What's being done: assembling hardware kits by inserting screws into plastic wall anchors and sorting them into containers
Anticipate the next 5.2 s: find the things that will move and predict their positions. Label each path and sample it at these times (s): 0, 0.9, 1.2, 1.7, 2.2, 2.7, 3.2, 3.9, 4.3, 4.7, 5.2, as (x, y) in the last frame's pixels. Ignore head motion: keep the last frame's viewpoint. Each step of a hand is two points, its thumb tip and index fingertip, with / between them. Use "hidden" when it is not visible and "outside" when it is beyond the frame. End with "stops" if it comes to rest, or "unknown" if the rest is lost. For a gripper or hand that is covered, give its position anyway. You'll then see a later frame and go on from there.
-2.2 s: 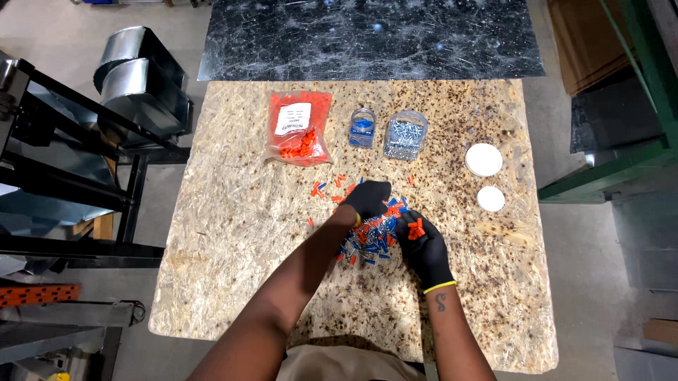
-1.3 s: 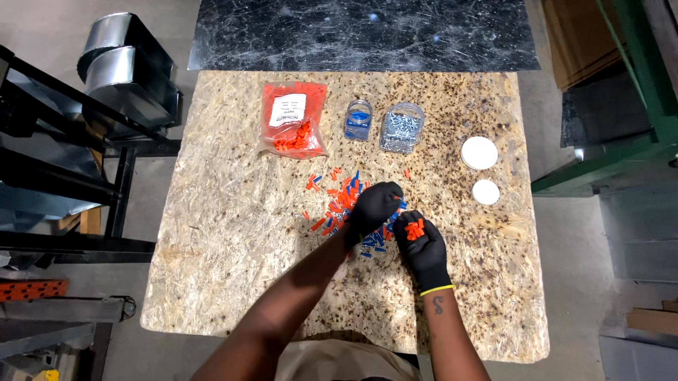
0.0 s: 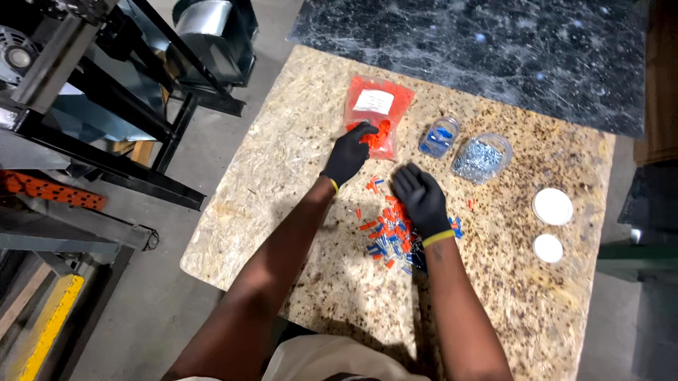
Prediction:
handful of blue wall anchors: hidden hidden hidden (434, 310) (432, 313) (432, 315) (432, 313) (431, 307) (448, 318) (440, 317) (441, 322)
left hand: (364, 147)/(379, 132) (381, 229)/(388, 224) (407, 255)/(408, 244) (425, 263)/(429, 254) (416, 266)/(428, 258) (412, 268)/(423, 259) (413, 273)/(413, 271) (423, 281)/(422, 275) (426, 290)/(428, 288) (426, 286)/(426, 278) (446, 327)/(445, 318)
right hand: (420, 171)/(409, 162) (402, 289)/(390, 281) (421, 280)/(408, 268) (443, 303)/(430, 289) (442, 305)/(429, 292) (441, 307)/(429, 294) (440, 305)/(427, 291) (440, 303)/(427, 291) (461, 314)/(447, 298) (451, 311)/(437, 297) (452, 308)/(436, 295)

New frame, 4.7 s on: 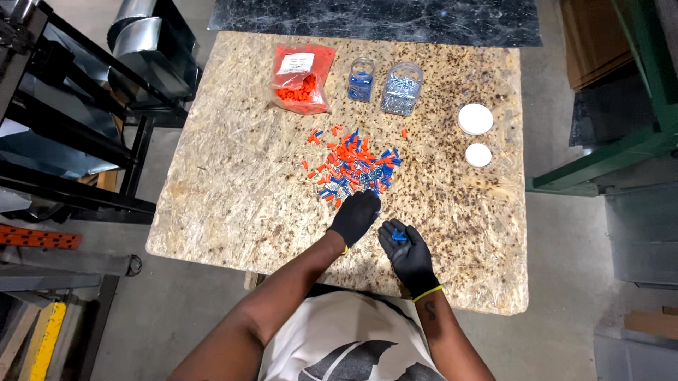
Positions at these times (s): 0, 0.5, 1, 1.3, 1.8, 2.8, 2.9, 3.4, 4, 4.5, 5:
handful of blue wall anchors: (398, 236) (399, 239) (392, 239) (385, 235) (376, 240) (367, 238) (365, 237) (360, 229) (363, 231) (369, 229) (373, 211)
left hand: (380, 212)/(380, 205) (392, 229)/(393, 224) (353, 217)/(354, 211) (366, 224)/(367, 219) (324, 199)/(331, 192) (327, 196)/(327, 195) (325, 191)/(326, 189) (341, 210)/(345, 206) (342, 207)/(344, 204) (346, 181)/(348, 175) (333, 187)/(332, 179)
right hand: (406, 227)/(392, 220) (405, 224)/(391, 218) (400, 228)/(386, 222) (392, 225)/(378, 219) (386, 227)/(370, 222) (375, 224)/(359, 220) (373, 222)/(358, 219) (364, 218)/(351, 213) (369, 217)/(355, 212) (376, 216)/(362, 211) (382, 199)/(367, 192)

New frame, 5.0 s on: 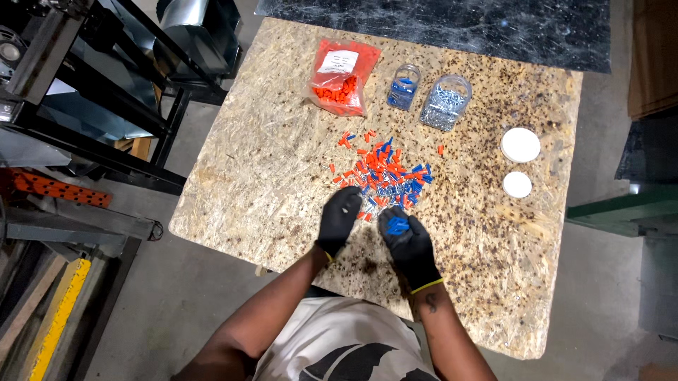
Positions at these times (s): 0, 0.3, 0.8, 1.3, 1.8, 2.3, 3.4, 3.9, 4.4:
handful of blue wall anchors: (397, 225) (426, 159) (434, 63) (422, 57) hidden hidden hidden hidden hidden
left hand: (362, 198)/(361, 190) (345, 205)/(347, 198) (347, 206)/(347, 195) (345, 205)/(347, 195) (351, 206)/(350, 197) (348, 171)/(349, 165) (362, 146)/(362, 140) (374, 135)/(376, 131) (369, 137)/(370, 140)
right hand: (409, 215)/(394, 205) (443, 148)/(432, 142) (454, 45)/(434, 54) (443, 28)/(418, 42) (443, 28)/(416, 39) (431, 89)/(422, 98) (391, 153)/(393, 149) (407, 150)/(407, 146) (379, 152)/(377, 143)

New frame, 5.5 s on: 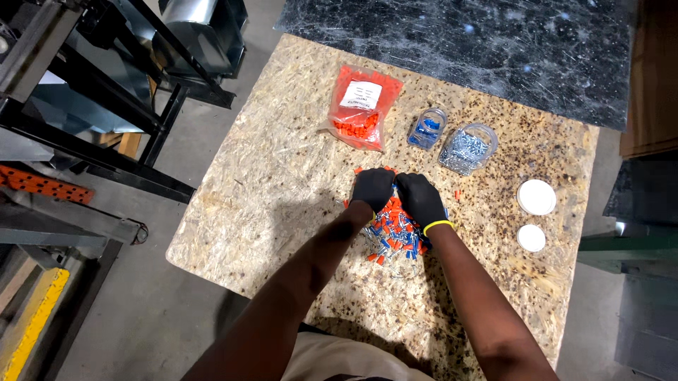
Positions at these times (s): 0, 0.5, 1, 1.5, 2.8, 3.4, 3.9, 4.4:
left hand: (391, 188)/(389, 183) (387, 188)/(390, 178) (393, 177)/(388, 177) (410, 136)/(411, 138) (386, 190)/(391, 180) (393, 182)/(391, 183) (392, 198)/(390, 193) (403, 170)/(399, 165)
right hand: (397, 192)/(399, 185) (398, 194)/(398, 186) (432, 134)/(431, 134) (458, 109)/(452, 105) (391, 190)/(391, 182) (434, 189)/(430, 185) (400, 204)/(400, 193) (404, 201)/(409, 198)

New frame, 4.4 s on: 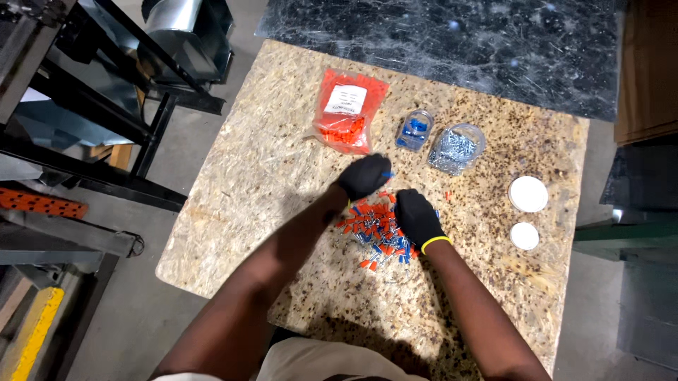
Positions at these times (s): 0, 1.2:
left hand: (393, 172)/(389, 168) (353, 169)/(357, 163)
right hand: (395, 203)/(400, 200) (426, 120)/(427, 120)

